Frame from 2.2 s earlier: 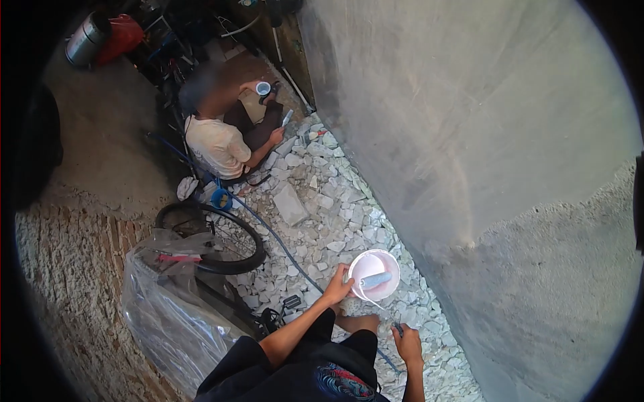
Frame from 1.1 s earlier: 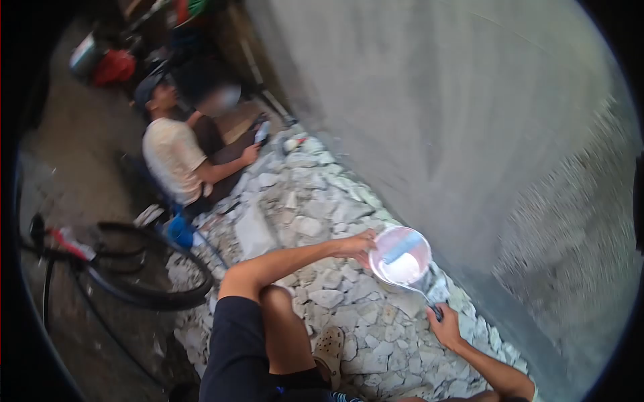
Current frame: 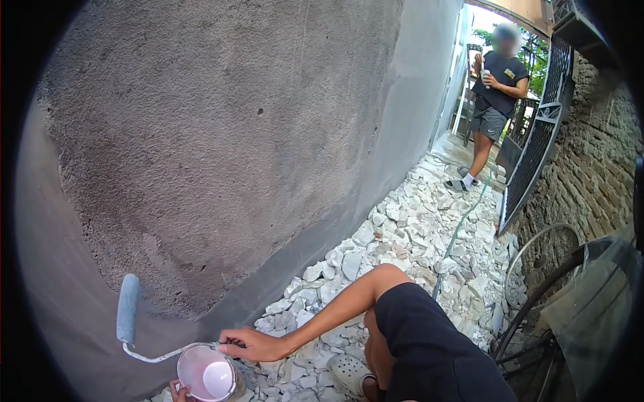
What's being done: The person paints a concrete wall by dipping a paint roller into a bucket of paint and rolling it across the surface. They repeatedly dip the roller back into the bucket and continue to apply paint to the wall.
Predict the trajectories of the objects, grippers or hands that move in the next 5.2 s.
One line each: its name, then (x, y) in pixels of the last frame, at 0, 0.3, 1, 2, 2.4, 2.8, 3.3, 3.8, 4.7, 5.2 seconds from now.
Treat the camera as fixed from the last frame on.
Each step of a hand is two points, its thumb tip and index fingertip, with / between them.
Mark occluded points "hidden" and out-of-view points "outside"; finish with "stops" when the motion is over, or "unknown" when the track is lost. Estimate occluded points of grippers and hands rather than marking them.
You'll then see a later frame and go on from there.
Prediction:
paint roller with black handle: (128, 309) (116, 243) (142, 146) (116, 160) (147, 218) (123, 179) (155, 241) (107, 155) (104, 142) (114, 165)
small white paint bucket: (207, 373) (209, 372) (224, 374) (218, 387) stops
left hand: (187, 386)/(182, 379) (193, 386)/(186, 379) (208, 390)/(200, 387) (196, 393)/(197, 392) (195, 395)/(199, 396) (195, 395)/(200, 396) (194, 397)/(200, 397) stops
right hand: (222, 349)/(224, 349) (209, 325)/(208, 325) (187, 277)/(190, 275) (153, 296)/(153, 306) (182, 325)/(189, 337) (160, 306)/(172, 322) (191, 335)/(202, 348) (142, 289)/(160, 314) (138, 280)/(154, 307) (146, 292)/(164, 315)

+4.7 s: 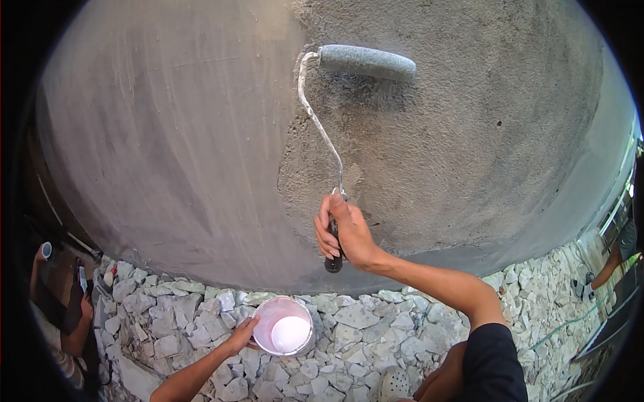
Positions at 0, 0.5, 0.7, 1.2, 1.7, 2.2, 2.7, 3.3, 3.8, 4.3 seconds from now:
paint roller with black handle: (366, 62) (360, 88) (376, 56) (368, 148) (384, 70) (366, 140) (369, 144) (371, 129) (356, 202) (347, 207)
right hand: (333, 198)/(325, 229) (326, 212)/(324, 241) (346, 189)/(338, 221) (331, 243)/(335, 272) (341, 198)/(330, 230) (328, 241)/(329, 267) (341, 240)/(345, 267) (329, 232)/(336, 262) (341, 271)/(353, 293) (335, 273)/(349, 294)

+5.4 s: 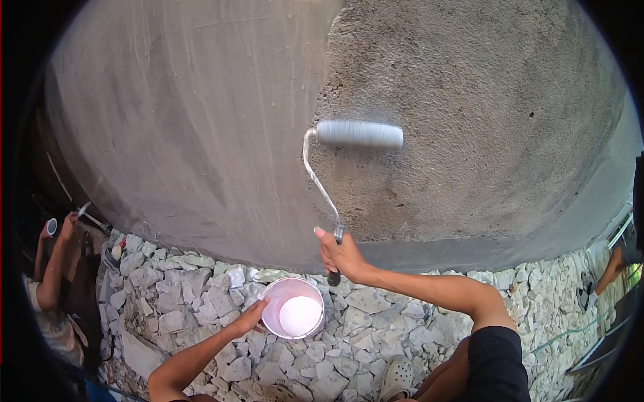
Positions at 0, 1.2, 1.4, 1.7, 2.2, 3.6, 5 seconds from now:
paint roller with black handle: (359, 135) (390, 199) (404, 151) (401, 138) (385, 192) (371, 239) (385, 234)
right hand: (318, 231)/(334, 258) (351, 268)/(361, 279) (350, 238)/(361, 252) (343, 238)/(355, 251) (342, 271)/(354, 282) (347, 313)/(352, 320) (352, 295)/(361, 305)

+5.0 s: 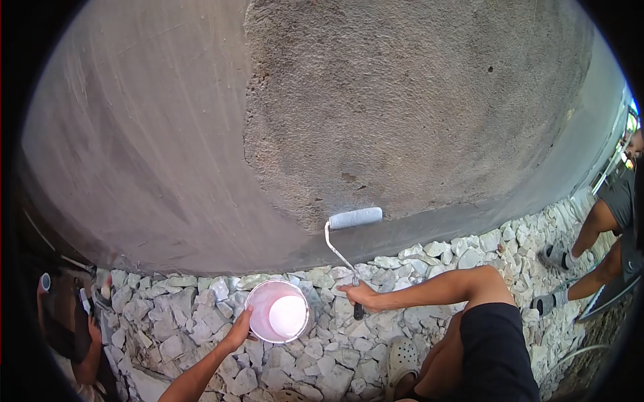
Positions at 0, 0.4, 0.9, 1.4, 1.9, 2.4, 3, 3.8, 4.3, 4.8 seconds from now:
paint roller with black handle: (355, 218) (388, 172) (368, 200) (365, 217) (387, 159) (372, 186) (375, 208) (318, 193) (417, 112) (409, 134)
right hand: (334, 286)/(346, 295) (319, 249)/(331, 260) (340, 271)/(353, 278) (352, 285)/(360, 291) (327, 244)/(340, 253) (342, 265)/(354, 271) (356, 288)/(362, 291) (335, 270)/(350, 283) (365, 218)/(378, 231) (360, 231)/(372, 240)

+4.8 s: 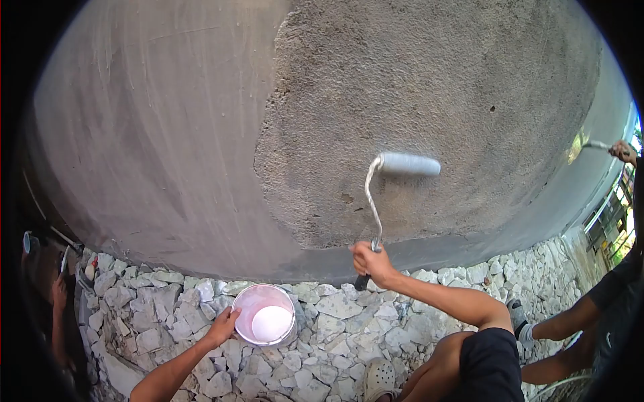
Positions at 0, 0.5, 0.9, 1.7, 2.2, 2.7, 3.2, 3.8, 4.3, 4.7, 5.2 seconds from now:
paint roller with black handle: (410, 164) (381, 230) (381, 227) (371, 242) (272, 269) (266, 289) stops
left hand: (238, 310)/(239, 314) (241, 304)/(240, 303) (242, 301)/(236, 293) (246, 309)/(236, 294) (242, 308)/(234, 294) (237, 310)/(235, 304) stops
right hand: (352, 250)/(363, 260) (358, 297)/(367, 302) (353, 293)/(356, 299) (356, 312)/(357, 319) (323, 329)/(333, 333) (323, 335)/(335, 339) stops

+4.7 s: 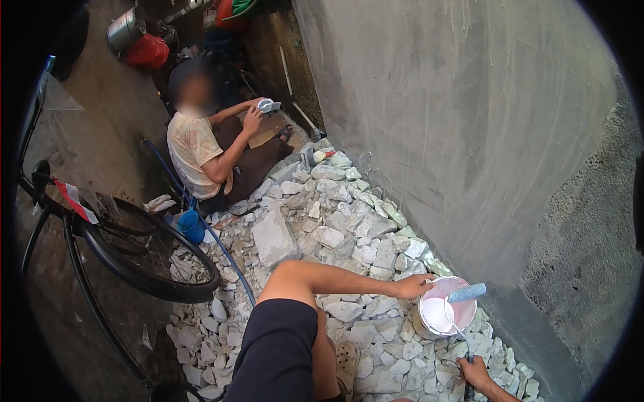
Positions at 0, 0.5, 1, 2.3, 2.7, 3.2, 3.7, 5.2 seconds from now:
right hand: (458, 360)/(461, 369) (458, 361)/(461, 368) (457, 361)/(459, 368) (457, 362)/(460, 370) (456, 362)/(459, 370) (456, 362)/(460, 371) (457, 363)/(459, 371) (591, 222)/(574, 244)

